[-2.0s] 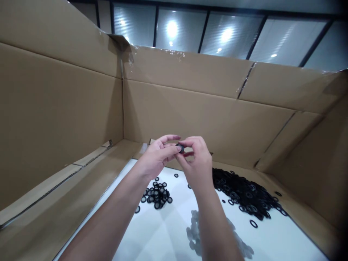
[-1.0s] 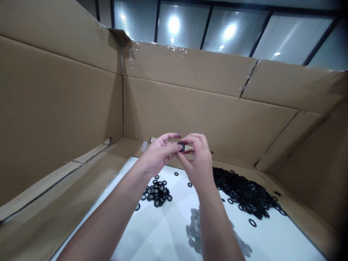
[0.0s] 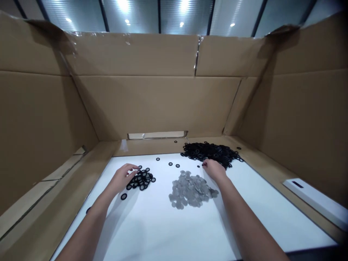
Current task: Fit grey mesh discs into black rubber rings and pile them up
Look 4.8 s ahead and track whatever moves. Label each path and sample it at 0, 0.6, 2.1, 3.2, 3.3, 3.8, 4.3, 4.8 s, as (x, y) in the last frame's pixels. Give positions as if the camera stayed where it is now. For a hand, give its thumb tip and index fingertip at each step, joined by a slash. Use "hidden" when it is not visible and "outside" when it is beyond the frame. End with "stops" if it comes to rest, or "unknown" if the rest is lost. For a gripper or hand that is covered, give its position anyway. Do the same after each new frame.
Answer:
black rubber ring: hidden (168, 178) (158, 176) (162, 178) stops
left hand: (137, 171)/(139, 170) (169, 183)/(170, 178) (159, 174)/(158, 178) (162, 179)/(159, 182) (162, 179)/(160, 182) (160, 175)/(160, 179) (162, 178)/(162, 182) (162, 178)/(161, 180)
right hand: (202, 165)/(203, 162) (169, 179)/(167, 182) (160, 176)/(163, 177) (162, 177)/(164, 181) (161, 176)/(164, 181) (163, 174)/(166, 179) (165, 179)/(167, 184) (163, 177)/(165, 181)

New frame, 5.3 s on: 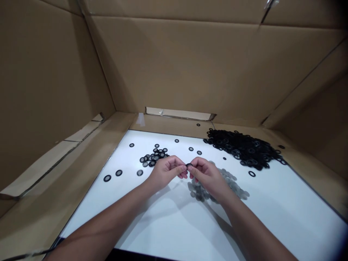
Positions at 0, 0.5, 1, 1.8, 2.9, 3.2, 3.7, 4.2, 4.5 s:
right hand: (187, 166)/(190, 172) (187, 173)/(190, 178) (188, 167)/(191, 172) (187, 166)/(189, 170) (187, 164)/(192, 171) (190, 162)/(190, 169) (189, 163)/(189, 169) stops

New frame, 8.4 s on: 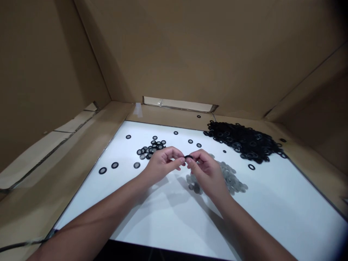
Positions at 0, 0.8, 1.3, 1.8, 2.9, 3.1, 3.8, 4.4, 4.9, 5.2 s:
right hand: (188, 158)/(189, 163) (187, 160)/(188, 164) (188, 159)/(189, 163) (186, 165)/(182, 154) (187, 161)/(185, 157) (189, 157)/(188, 159) (189, 157)/(188, 158) (183, 165)/(183, 161) (184, 163)/(187, 159) (187, 162)/(187, 159)

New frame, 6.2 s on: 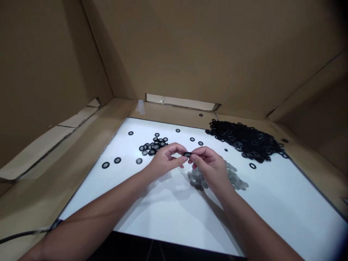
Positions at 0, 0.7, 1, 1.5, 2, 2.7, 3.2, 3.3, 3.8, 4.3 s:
black rubber ring: (188, 154) (188, 154) (186, 154) (184, 156) (184, 154) (187, 152) (207, 94) (213, 74) (208, 65) (215, 63)
grey mesh disc: (188, 154) (188, 154) (186, 154) (184, 156) (184, 154) (187, 152) (208, 94) (214, 75) (208, 66) (216, 63)
left hand: (188, 158)/(187, 155) (189, 157)/(187, 157) (189, 155)/(185, 156) (186, 156)/(183, 157) (187, 155)/(184, 157) (187, 154)/(185, 156) (205, 90)/(197, 109) (201, 63)/(195, 99) (198, 72)/(199, 95) (209, 61)/(198, 92)
right hand: (190, 154)/(192, 157) (192, 153)/(192, 156) (191, 152)/(190, 156) (188, 156)/(189, 159) (188, 157)/(186, 150) (187, 157)/(184, 149) (218, 88)/(211, 112) (232, 59)/(219, 98) (229, 53)/(221, 90) (243, 36)/(217, 85)

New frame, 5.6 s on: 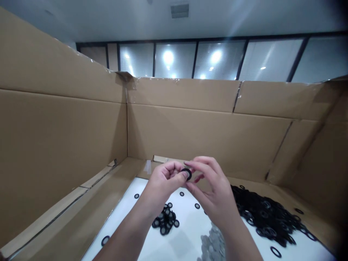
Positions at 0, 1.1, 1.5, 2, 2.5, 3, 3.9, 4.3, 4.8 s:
black rubber ring: (186, 174) (187, 175) (187, 174) (171, 191) (163, 199) hidden hidden hidden hidden
grey mesh disc: (186, 174) (187, 175) (187, 174) (171, 191) (163, 199) hidden hidden hidden hidden
black rubber ring: hidden hidden hidden hidden hidden (239, 212) (191, 229) (193, 234) (195, 226)
grey mesh disc: hidden hidden hidden hidden hidden hidden hidden outside (198, 227)
left hand: (189, 172)/(185, 177) (192, 173)/(189, 177) (191, 173)/(187, 177) (173, 195)/(169, 194) (167, 201)/(164, 198) (208, 243)/(210, 235) (193, 230)/(190, 234) (194, 237)/(193, 239) (196, 225)/(195, 230)
right hand: (185, 179)/(185, 168) (185, 176)/(188, 170) (183, 176)/(190, 167) (221, 185)/(220, 181) (249, 215)/(247, 215) (236, 209)/(236, 211) outside outside (201, 228)/(202, 233)

